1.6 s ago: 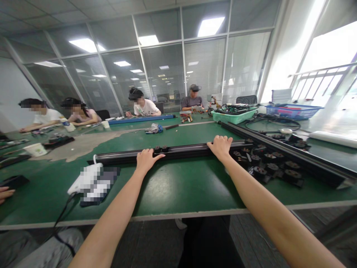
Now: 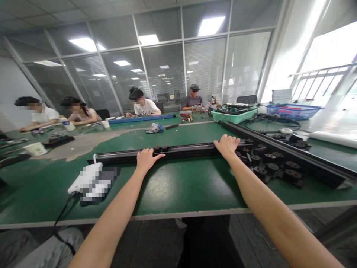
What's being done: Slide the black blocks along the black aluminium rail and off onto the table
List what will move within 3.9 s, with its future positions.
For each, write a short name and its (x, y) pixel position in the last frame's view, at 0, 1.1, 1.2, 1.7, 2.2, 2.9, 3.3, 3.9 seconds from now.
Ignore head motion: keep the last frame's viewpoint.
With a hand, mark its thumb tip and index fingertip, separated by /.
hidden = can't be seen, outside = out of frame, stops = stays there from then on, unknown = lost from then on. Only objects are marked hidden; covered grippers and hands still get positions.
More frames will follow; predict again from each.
black slider block: (224, 142) (225, 140) (226, 141) (226, 142) (226, 141) (228, 142) (230, 142) (232, 142)
right hand: (218, 141)/(224, 140) (218, 143)/(223, 142) (218, 143)/(223, 142) (219, 143)/(224, 144) (221, 143)/(224, 143) (222, 143)/(226, 145) (224, 143)/(228, 145) (226, 143)/(230, 145)

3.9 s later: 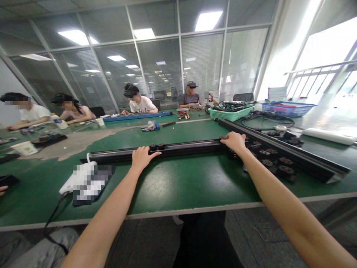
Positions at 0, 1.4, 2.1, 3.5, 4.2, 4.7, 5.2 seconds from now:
black slider block: (228, 139) (233, 139) (237, 139) (235, 137) (238, 137) (240, 137) (242, 138)
right hand: (222, 140)/(225, 142) (228, 140)/(232, 141) (232, 139)/(236, 139) (233, 140)/(227, 140) (239, 139)/(231, 139) (236, 138)/(234, 139) (236, 137)/(236, 139)

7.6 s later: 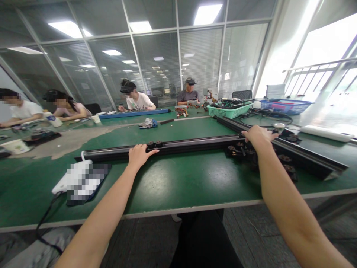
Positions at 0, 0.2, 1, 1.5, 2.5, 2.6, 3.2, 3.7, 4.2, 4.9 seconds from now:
right hand: (244, 133)/(250, 137) (243, 130)/(250, 134) (173, 145)/(170, 137) (157, 146)/(156, 146) (158, 146)/(155, 143) (158, 146)/(155, 143) (160, 145)/(155, 143) (161, 148)/(154, 143) (159, 146)/(156, 146) (158, 146)/(156, 144)

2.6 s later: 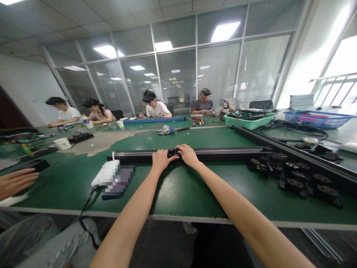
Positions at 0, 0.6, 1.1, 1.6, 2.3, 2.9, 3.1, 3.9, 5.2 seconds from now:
black slider block: (178, 151) (179, 151) (178, 151) (179, 151) (179, 151) (181, 151) (181, 152) (182, 151) (186, 151)
right hand: (179, 151)/(176, 148) (181, 151)/(176, 148) (182, 153)/(175, 148) (180, 151)/(177, 151) (180, 151)/(177, 150) (180, 151)/(184, 151) (180, 151)/(184, 151) (181, 150)/(185, 149) (184, 150)/(187, 150)

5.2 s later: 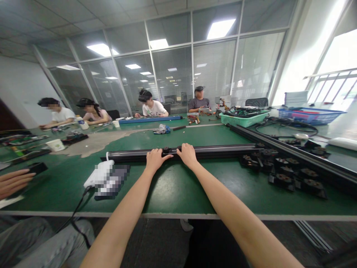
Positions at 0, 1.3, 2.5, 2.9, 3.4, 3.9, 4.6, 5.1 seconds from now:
black slider block: (180, 150) (181, 148) (184, 148) (185, 147) stops
right hand: (178, 149)/(181, 149) (179, 149)/(185, 147) (181, 149)/(185, 148) (183, 149)/(186, 149) stops

